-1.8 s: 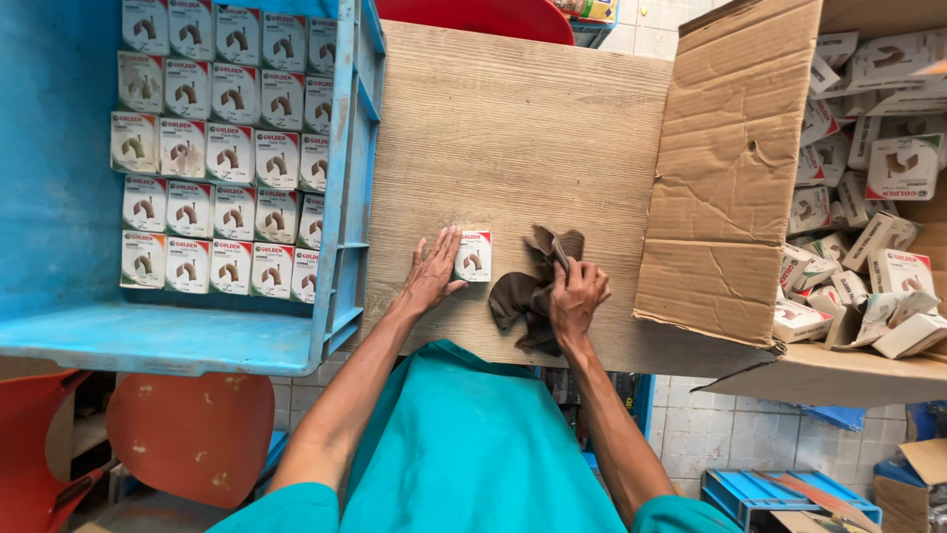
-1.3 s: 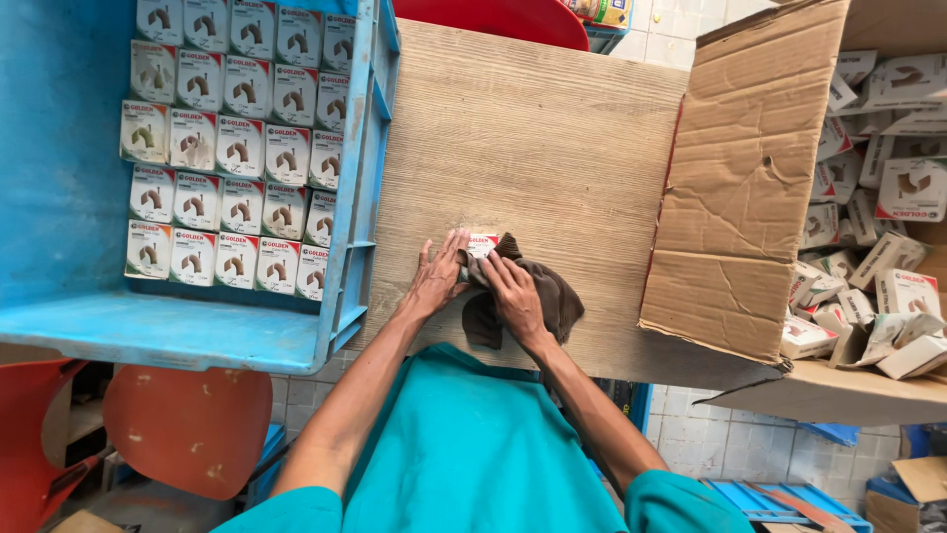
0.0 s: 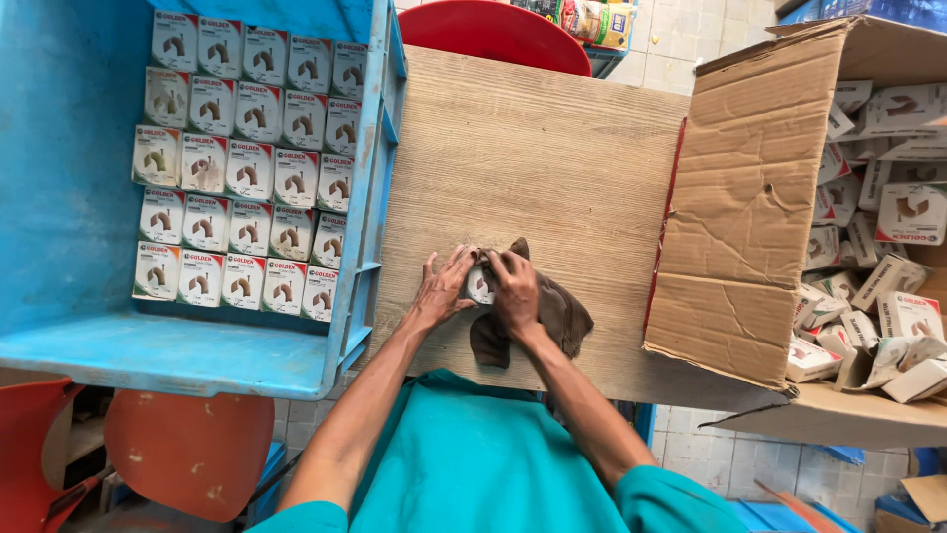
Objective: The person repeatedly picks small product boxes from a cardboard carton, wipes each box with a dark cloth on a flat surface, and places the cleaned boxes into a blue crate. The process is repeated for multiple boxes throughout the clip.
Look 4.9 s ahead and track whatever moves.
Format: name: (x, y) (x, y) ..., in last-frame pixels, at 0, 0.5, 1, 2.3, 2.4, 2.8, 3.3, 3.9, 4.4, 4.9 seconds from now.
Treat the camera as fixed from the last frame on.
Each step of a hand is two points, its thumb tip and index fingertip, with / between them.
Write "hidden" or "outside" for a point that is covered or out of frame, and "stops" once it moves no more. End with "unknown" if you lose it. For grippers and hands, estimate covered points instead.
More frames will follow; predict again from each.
dark brown cloth: (539, 308) (540, 307) (561, 314) (564, 316) (564, 313) (565, 316) (580, 328) (578, 327) (560, 313) (555, 307)
left hand: (471, 308)/(476, 253) (468, 306)/(475, 251) (489, 311)/(495, 248) (491, 304)/(495, 248) (491, 304)/(495, 248) (490, 304)/(495, 249) (491, 306)/(485, 243) (468, 315)/(470, 248) (479, 308)/(483, 249) (478, 311)/(482, 251)
right hand: (495, 273)/(491, 254) (483, 285)/(474, 266) (560, 282)/(563, 269) (511, 290)/(508, 268) (510, 277)/(509, 255) (509, 287)/(508, 263) (532, 308)/(516, 281) (519, 316)/(489, 290) (502, 279)/(500, 255) (499, 302)/(480, 285)

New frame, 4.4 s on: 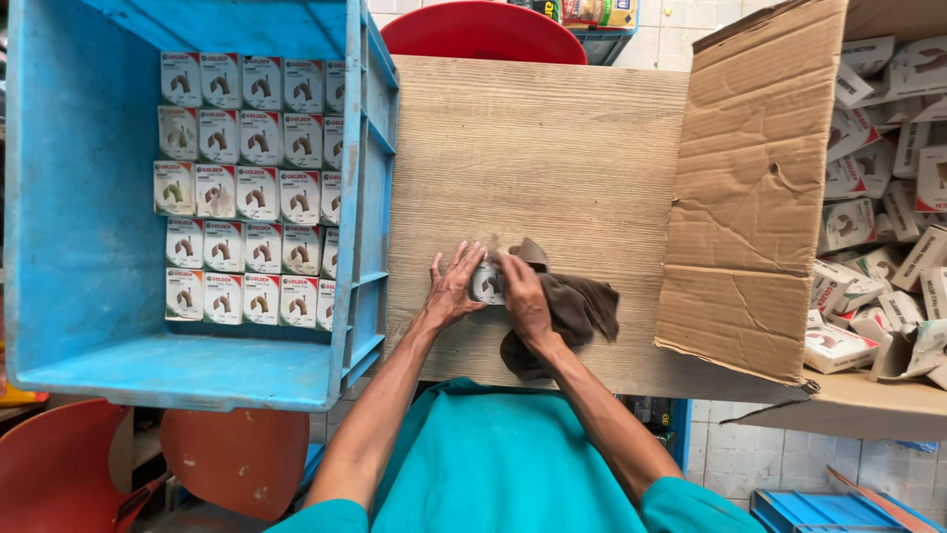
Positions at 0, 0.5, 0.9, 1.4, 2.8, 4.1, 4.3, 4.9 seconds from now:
small white product box: (490, 280) (487, 273) (486, 272) (492, 279) (510, 275) (514, 277) (457, 269) (60, 206)
left hand: (485, 308)/(484, 248) (484, 310)/(484, 251) (482, 308)/(484, 249) (482, 312)/(484, 249) (509, 305)/(511, 247) (504, 314)/(487, 241) (462, 309)/(435, 229) (165, 250)/(120, 163)
right hand: (504, 277)/(499, 253) (502, 301)/(482, 285) (500, 309)/(479, 296) (540, 310)/(526, 286) (527, 290)/(518, 266) (525, 309)/(525, 236) (485, 301)/(494, 221) (187, 241)/(162, 151)

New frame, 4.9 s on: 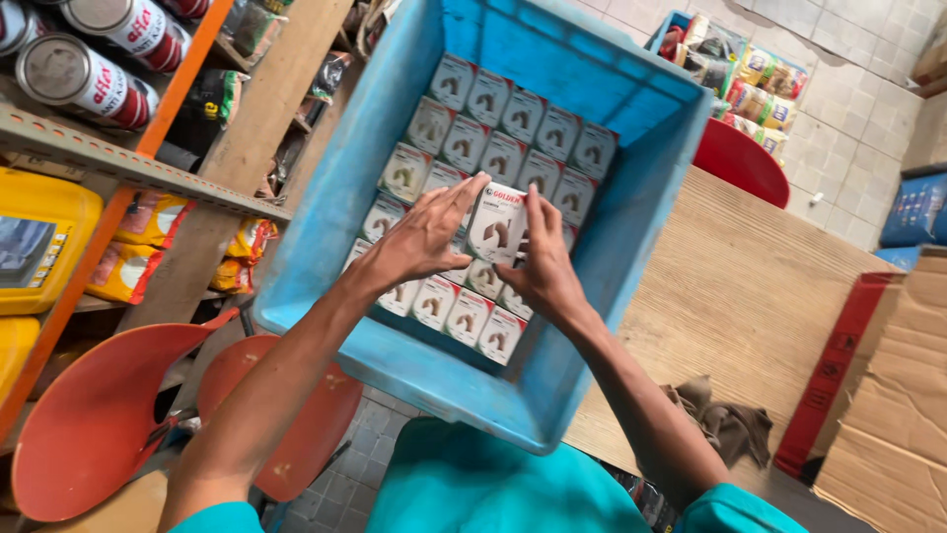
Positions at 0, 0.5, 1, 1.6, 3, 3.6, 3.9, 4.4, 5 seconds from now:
small white product box: (497, 221) (399, 242) (385, 217) (392, 223) stops
small white product box: hidden hidden hidden hidden outside outside outside outside (726, 368)
left hand: (469, 260)/(485, 176) (380, 244)/(392, 206) (373, 223)/(377, 193) (628, 317)/(645, 266) outside outside outside outside (695, 393)/(748, 332)
right hand: (501, 263)/(534, 184) (390, 263)/(413, 215) (389, 254)/(409, 190) (641, 329)/(686, 298) outside outside outside outside (718, 391)/(725, 373)

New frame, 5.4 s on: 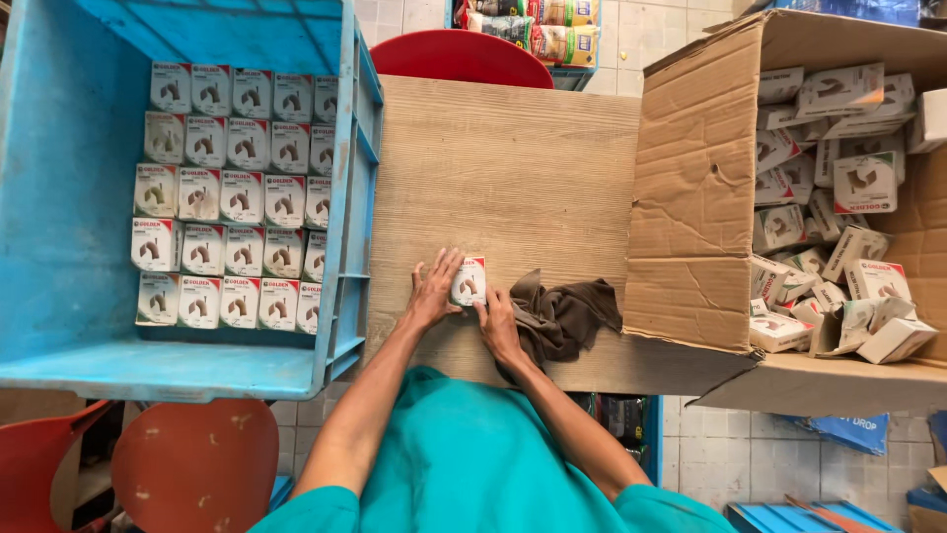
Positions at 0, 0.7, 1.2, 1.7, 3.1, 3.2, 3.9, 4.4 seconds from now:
dark brown cloth: (562, 317) (550, 301) (535, 289) (525, 290) (548, 288) (546, 289) (568, 285) (554, 289)
left hand: (459, 317)/(463, 254) (456, 313)/(454, 256) (456, 311)/(455, 256) (453, 307)/(453, 255) (456, 311)/(456, 255) (456, 312)/(455, 256) (478, 315)/(485, 257) (486, 316)/(486, 259)
right hand: (474, 302)/(481, 284) (487, 275)/(489, 262) (465, 278)/(457, 261) (456, 301)/(449, 288) (492, 297)/(486, 282) (485, 283)/(481, 270) (514, 312)/(532, 277) (503, 295)/(493, 269)

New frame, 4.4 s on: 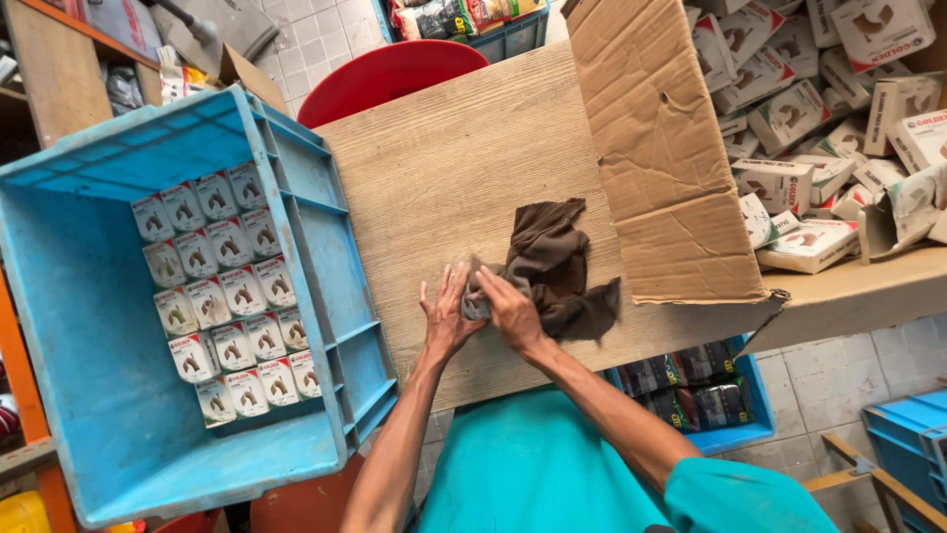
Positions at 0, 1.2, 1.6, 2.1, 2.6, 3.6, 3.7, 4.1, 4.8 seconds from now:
dark brown cloth: (545, 274) (551, 274) (528, 279) (515, 280) (521, 274) (508, 280) (515, 275) (543, 260) (535, 270)
left hand: (490, 321)/(469, 267) (459, 337)/(428, 279) (459, 330)/(434, 276) (458, 329)/(436, 278) (461, 330)/(437, 277) (456, 328)/(436, 278) (458, 329)/(436, 277) (471, 329)/(460, 272) (483, 318)/(462, 267)
right hand: (497, 297)/(478, 275) (519, 313)/(505, 293) (473, 303)/(451, 285) (461, 321)/(440, 312) (478, 314)/(461, 308) (463, 328)/(443, 322) (485, 324)/(464, 321) (511, 305)/(498, 274) (484, 293)/(470, 273)

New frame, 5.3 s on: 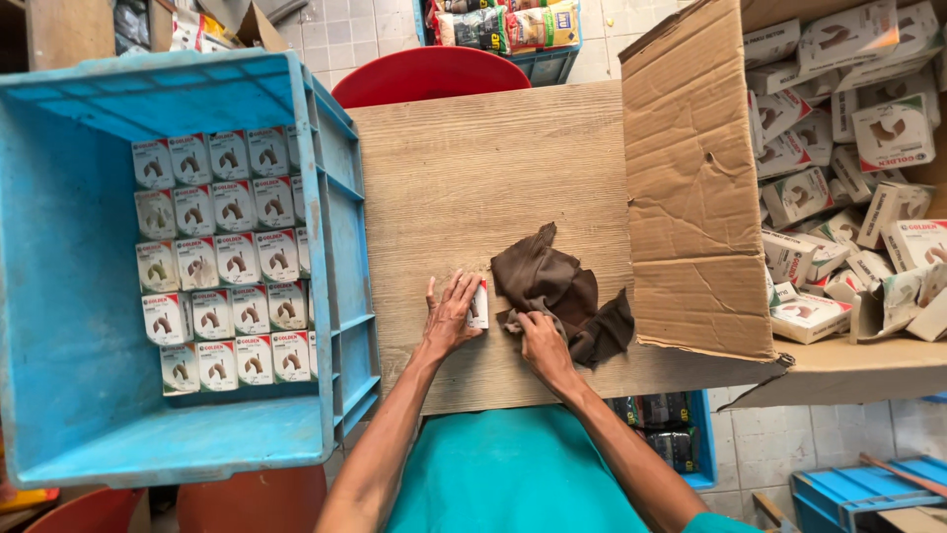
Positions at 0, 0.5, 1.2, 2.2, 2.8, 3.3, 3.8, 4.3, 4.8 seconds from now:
dark brown cloth: (556, 293) (540, 305) stops
small white product box: (475, 305) (472, 306) (463, 295) (224, 318) (232, 305) (232, 305) hidden hidden hidden
left hand: (477, 337)/(480, 277) (460, 339)/(456, 280) (457, 345)/(419, 268) (201, 360)/(182, 305) (193, 347)/(148, 282) (258, 269)/(257, 252) (704, 307)/(727, 286) (808, 238)/(856, 212) (855, 137)/(935, 69)
right hand: (527, 333)/(518, 318) (484, 333)/(475, 275) (477, 335)/(467, 254) (203, 349)/(176, 312) (184, 333)/(160, 286) (319, 296)/(307, 267) (751, 306)/(778, 274) (886, 274)/(921, 243) (944, 120)/outside

